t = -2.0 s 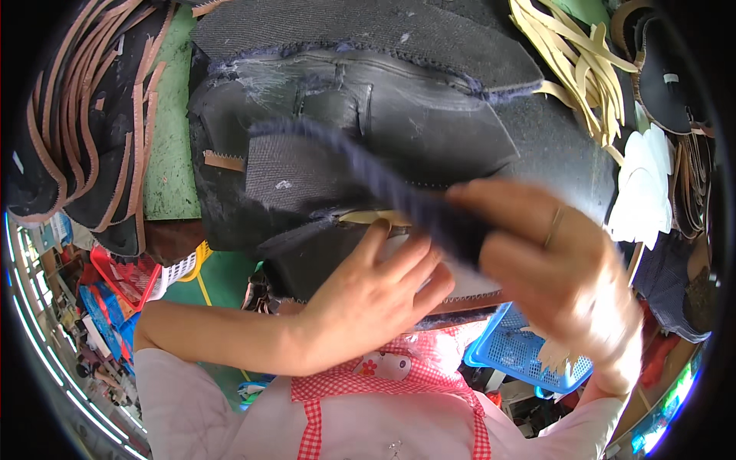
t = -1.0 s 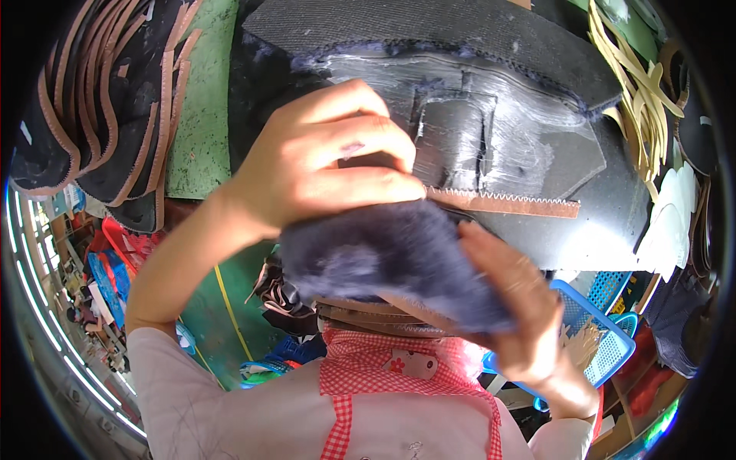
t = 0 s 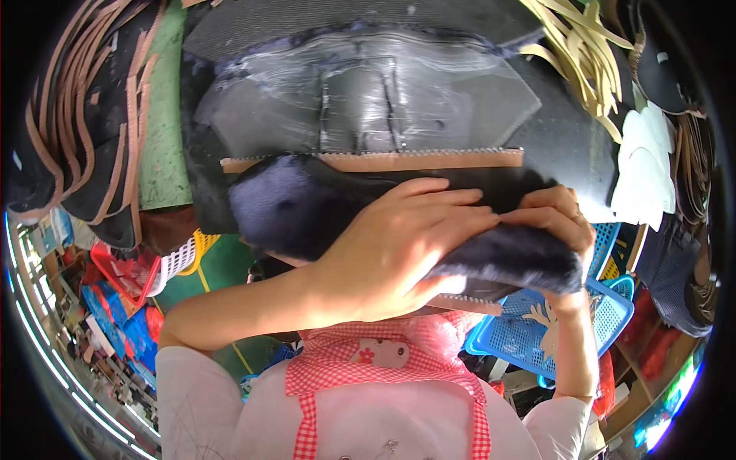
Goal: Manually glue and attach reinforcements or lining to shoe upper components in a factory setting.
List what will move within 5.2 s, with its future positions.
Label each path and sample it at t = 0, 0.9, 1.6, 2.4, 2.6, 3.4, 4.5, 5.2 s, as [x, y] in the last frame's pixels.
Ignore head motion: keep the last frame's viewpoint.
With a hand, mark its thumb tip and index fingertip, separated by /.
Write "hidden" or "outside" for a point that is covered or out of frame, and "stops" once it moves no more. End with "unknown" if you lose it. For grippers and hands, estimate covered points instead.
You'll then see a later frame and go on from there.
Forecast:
black shoe upper with navy fur lining: [397, 230] [396, 275] [407, 309] stops
black shoe upper with navy fur lining: [362, 80] [362, 80] [338, 103] [366, 96] [379, 110] [379, 110] [404, 145] [401, 296]
white notched heel reinforcement: hidden hidden hidden hidden [620, 163] [610, 230] [470, 146] [416, 322]
left hand: [445, 274]/[491, 222] [407, 332]/[440, 297] [228, 108]/[243, 85] [310, 59]/[296, 34] [578, 215]/[603, 179] [611, 219]/[619, 191] [358, 117]/[390, 128] [342, 338]/[334, 297]
right hand: [509, 250]/[511, 219] [501, 120]/[505, 82] [627, 192]/[628, 174] [642, 164]/[645, 164] [643, 168]/[641, 166] [663, 204]/[670, 150] [528, 149]/[528, 80] [513, 250]/[566, 218]

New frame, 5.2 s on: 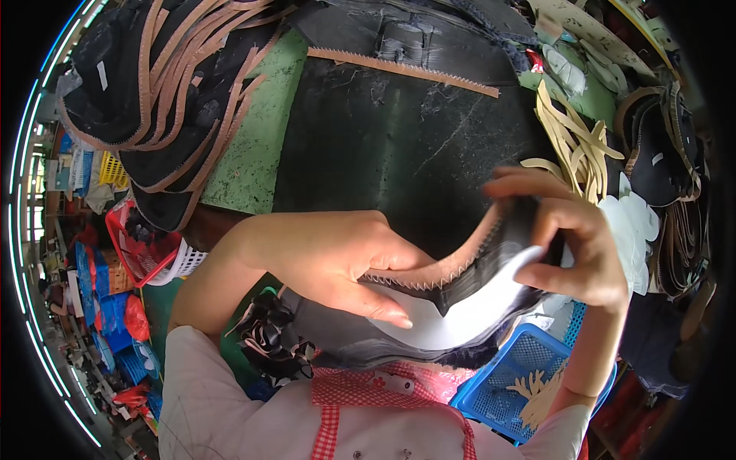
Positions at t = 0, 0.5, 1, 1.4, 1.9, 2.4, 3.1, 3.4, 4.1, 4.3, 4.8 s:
black shoe upper with navy fur lining: [449, 301] [445, 292] [463, 255] [493, 178] [467, 135] [458, 117] [464, 129] [431, 244] [445, 258] stops
white notched heel reinforcement: [454, 320] [453, 302] [467, 253] hidden hidden hidden [446, 124] [438, 270] [445, 266] stops
curved pale yellow reinforcement strip: hidden hidden hidden hidden hidden hidden hidden hidden [629, 96] hidden [637, 145]
small bunch of pale yellow strips: hidden hidden hidden hidden hidden hidden hidden hidden [588, 131] [679, 163] [594, 151]
left hand: [402, 328]/[398, 302] [434, 300]/[418, 273] [434, 244]/[432, 221] [450, 201]/[452, 175] [462, 209]/[450, 193] [442, 171]/[436, 151] [431, 137]/[408, 158] [426, 394]/[426, 395] [548, 224]/[567, 179] [565, 219]/[582, 171] [603, 150]/[609, 170]
right hand: [515, 282]/[547, 263] [493, 303]/[498, 283] [507, 290]/[523, 259] [548, 221]/[565, 202] [550, 218]/[579, 221] [540, 215]/[568, 200] [631, 209]/[658, 189] [469, 241]/[465, 193] [609, 108]/[610, 107] unknown

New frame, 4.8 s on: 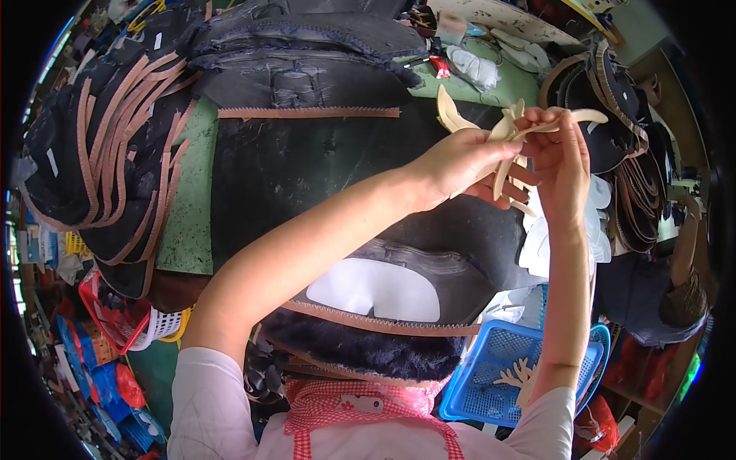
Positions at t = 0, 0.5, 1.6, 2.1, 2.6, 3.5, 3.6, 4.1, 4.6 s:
black shoe upper with navy fur lining: [379, 282] [379, 282] [360, 295] [370, 294] [382, 303] [385, 323] [368, 350] [374, 247] [384, 213]
curved pale yellow reinforcement strip: [555, 122] [613, 194] [345, 253] [380, 260] [393, 267] [385, 255] [384, 254] [379, 246] hidden
small bunch of pale yellow strips: [506, 144] [500, 141] [483, 138] stops
left hand: [515, 140]/[529, 157] [509, 128]/[514, 148] [331, 313]/[349, 295] [329, 302]/[355, 268] [388, 342]/[409, 287] [371, 307]/[372, 282] [353, 321]/[368, 289] [341, 309]/[366, 295] [339, 212]/[338, 192]
right hand: [563, 118]/[540, 117] [618, 187]/[597, 197] [352, 255]/[361, 249] [414, 262]/[421, 251] [473, 271]/[476, 263] [419, 309]/[399, 261] [422, 320]/[387, 263] [419, 312]/[408, 296] [408, 230]/[409, 211]

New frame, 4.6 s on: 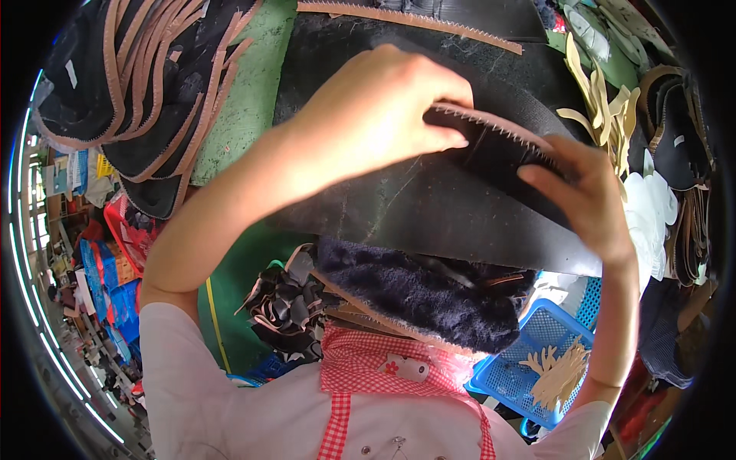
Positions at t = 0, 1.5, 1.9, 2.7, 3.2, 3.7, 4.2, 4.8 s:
black shoe upper with navy fur lining: [489, 155] [465, 193] [450, 204] [426, 221] [435, 202] [455, 219] [462, 228] [469, 230]
white notched heel reinforcement: hidden [482, 226] [468, 236] hidden hidden hidden hidden [524, 253]
curved pale yellow reinforcement strip: hidden [473, 182] [446, 179] hidden hidden hidden hidden hidden
left hand: [450, 140]/[452, 115] [445, 295]/[491, 261] [470, 275]/[489, 239] [402, 168]/[423, 154] [389, 138]/[419, 133] [502, 277]/[546, 215] [462, 291]/[532, 254] [521, 219]/[543, 195]
right hand: [521, 182]/[524, 161] [531, 228]/[531, 204] [540, 217]/[543, 193] [498, 261]/[480, 209] [489, 263]/[470, 214] [562, 253]/[572, 220] [576, 261]/[558, 237] [544, 294]/[538, 284]

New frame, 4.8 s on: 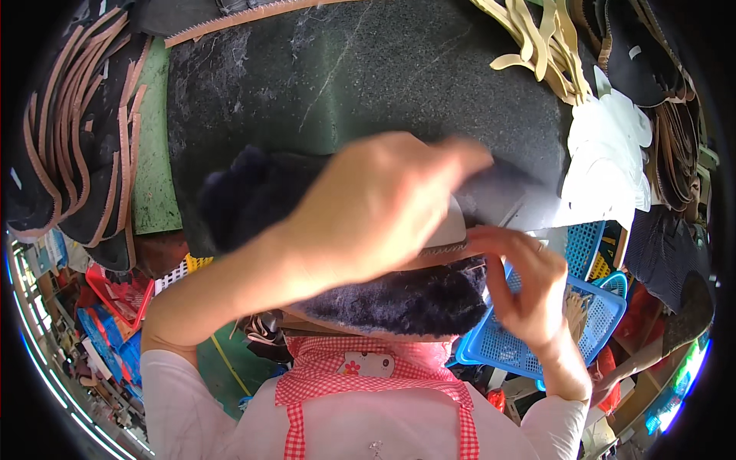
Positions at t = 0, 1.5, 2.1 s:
left hand: [437, 186]/[461, 150] [452, 205]/[460, 160] [408, 285]/[433, 217]
right hand: [496, 264]/[483, 255] [501, 154]/[508, 127] [482, 230]/[478, 173]

